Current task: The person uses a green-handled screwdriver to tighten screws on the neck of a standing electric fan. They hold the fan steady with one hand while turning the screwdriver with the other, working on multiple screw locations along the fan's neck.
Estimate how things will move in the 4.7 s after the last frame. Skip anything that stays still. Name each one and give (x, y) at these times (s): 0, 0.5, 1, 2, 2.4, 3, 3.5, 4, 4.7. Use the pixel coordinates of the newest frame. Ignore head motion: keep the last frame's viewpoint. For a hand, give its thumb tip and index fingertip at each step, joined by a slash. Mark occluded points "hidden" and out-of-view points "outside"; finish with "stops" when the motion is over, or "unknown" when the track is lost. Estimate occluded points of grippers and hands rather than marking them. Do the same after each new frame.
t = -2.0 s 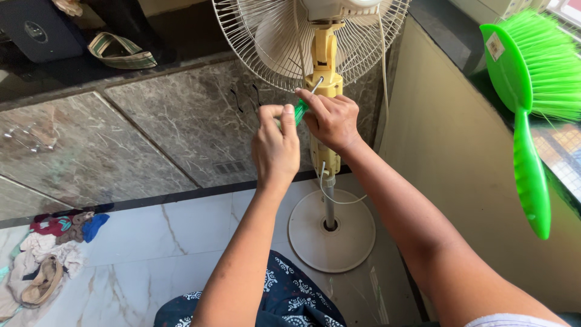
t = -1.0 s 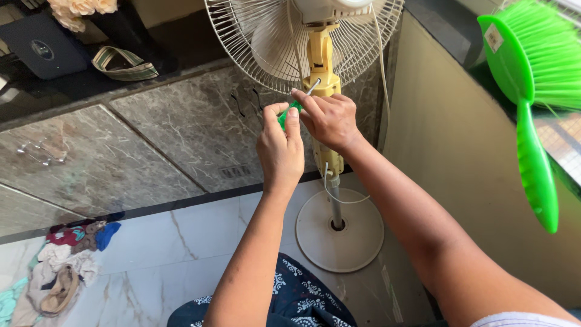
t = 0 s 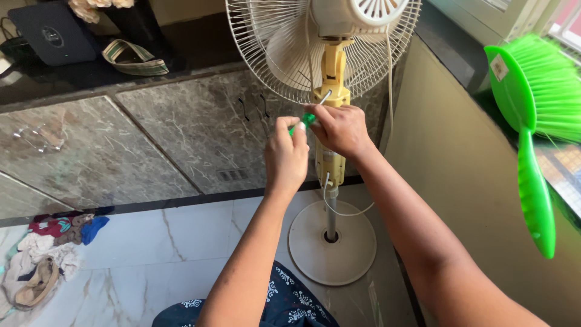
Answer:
green-handled screwdriver: (310, 117) (302, 124) (302, 123) (307, 124) (299, 119) (303, 126) (298, 126) (305, 124) (307, 121)
left hand: (301, 125)/(297, 120) (305, 135)/(297, 119) (299, 130)/(295, 128) (302, 131)/(301, 131) (305, 134)/(299, 119) (283, 128)/(293, 136) (304, 138)/(300, 126) (296, 127)/(299, 130) (300, 123)/(296, 122)
right hand: (311, 124)/(310, 110) (307, 132)/(295, 110) (303, 130)/(297, 112) (308, 130)/(304, 113) (305, 132)/(298, 106) (305, 131)/(297, 113) (304, 131)/(296, 110) (311, 128)/(299, 112) (308, 128)/(301, 107)

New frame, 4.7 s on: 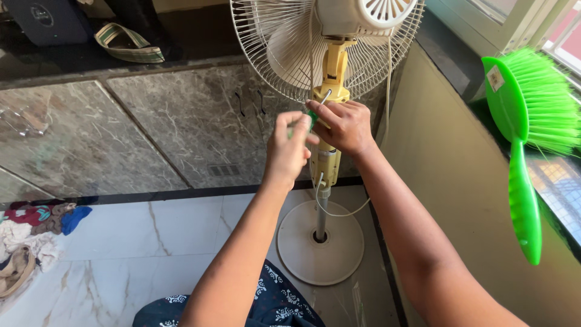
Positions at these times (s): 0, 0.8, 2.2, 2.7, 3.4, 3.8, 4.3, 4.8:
green-handled screwdriver: (312, 116) (309, 121) (324, 112) (323, 116) (317, 117) (322, 106) (320, 121) (321, 120)
left hand: (306, 117)/(301, 116) (308, 116)/(300, 112) (316, 130)/(307, 108) (326, 124)/(317, 110) (311, 117)/(315, 119) (319, 117)/(317, 111) (319, 125)/(322, 121) (319, 121)/(329, 128)
right hand: (312, 123)/(308, 102) (318, 123)/(312, 104) (327, 114)/(343, 101) (335, 91)/(343, 97) (336, 93)/(344, 99) (335, 92)/(343, 96) (338, 91)/(341, 99) (321, 114)/(342, 88)

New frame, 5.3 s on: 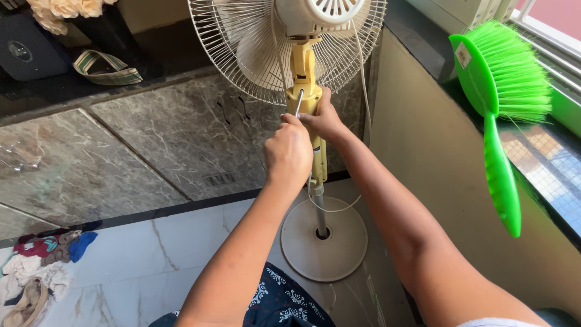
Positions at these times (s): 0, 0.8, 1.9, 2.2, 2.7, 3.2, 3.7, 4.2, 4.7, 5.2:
green-handled screwdriver: (295, 114) (295, 118) (294, 121) (294, 119) (294, 112) (295, 110) (296, 118) (294, 112) (296, 106) (299, 129)
left hand: (295, 134)/(282, 119) (298, 122)/(299, 120) (293, 115)/(302, 118) (292, 114)/(301, 119) (294, 118)/(292, 122) (288, 130)/(284, 108) (291, 114)/(295, 115) (299, 117)/(302, 114) (299, 118)/(291, 109) (303, 112)/(303, 108)
right hand: (298, 114)/(314, 88) (298, 114)/(314, 88) (300, 115)/(317, 90) (300, 114)/(317, 89) (300, 112)/(318, 88) (299, 112)/(318, 88) (300, 118)/(316, 90) (301, 116)/(319, 86) (307, 97)/(311, 87) (305, 88)/(314, 88)

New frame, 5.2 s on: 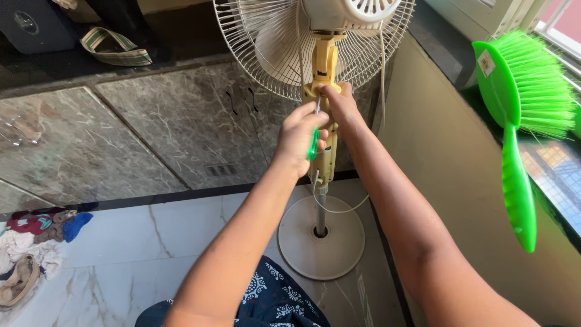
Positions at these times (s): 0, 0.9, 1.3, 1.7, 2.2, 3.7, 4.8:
green-handled screwdriver: (316, 130) (304, 110) (306, 108) (306, 110) (302, 115) (291, 137) (294, 130)
left hand: (322, 113)/(321, 109) (301, 112)/(304, 122) (300, 125)/(296, 113) (307, 113)/(301, 96) (297, 113)/(307, 121) (292, 139)/(295, 135) (289, 128)/(300, 130)
right hand: (323, 88)/(332, 88) (312, 117)/(332, 95) stops

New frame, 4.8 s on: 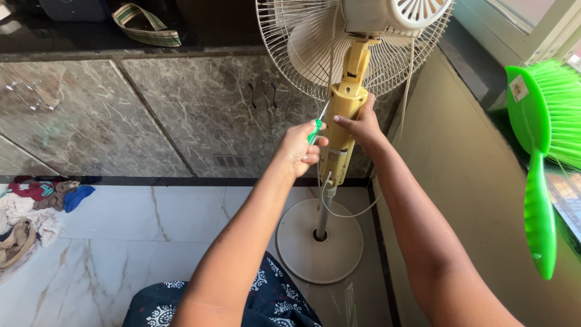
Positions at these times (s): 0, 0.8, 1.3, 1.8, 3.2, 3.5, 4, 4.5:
green-handled screwdriver: (318, 124) (318, 126) (318, 128) (320, 132) (319, 131) (347, 141) (345, 135) (353, 135)
left hand: (314, 122)/(323, 125) (316, 139)/(313, 118) (314, 123)/(325, 122) (321, 132)/(320, 128) (324, 137)/(321, 133) (349, 141)/(349, 144) (347, 140)/(347, 139) (349, 129)/(363, 131)

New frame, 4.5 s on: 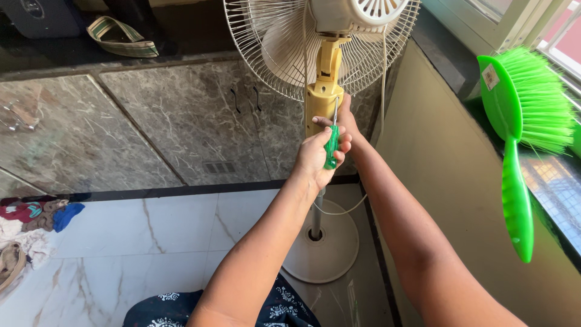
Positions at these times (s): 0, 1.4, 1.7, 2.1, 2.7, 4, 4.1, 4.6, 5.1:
left hand: (328, 128)/(342, 129) (339, 151)/(336, 128) (336, 142)/(330, 131) (331, 125)/(346, 130) (336, 145)/(322, 125) (324, 138)/(330, 130) (327, 136)/(329, 135) (340, 136)/(345, 142) (331, 130)/(350, 128)
right hand: (314, 119)/(335, 95) (338, 96)/(332, 94) (338, 95)/(333, 92) (329, 98)/(325, 103) (334, 105)/(330, 95) (338, 100)/(331, 94) (339, 99)/(331, 95) (346, 95)/(342, 102) (344, 96)/(340, 107)

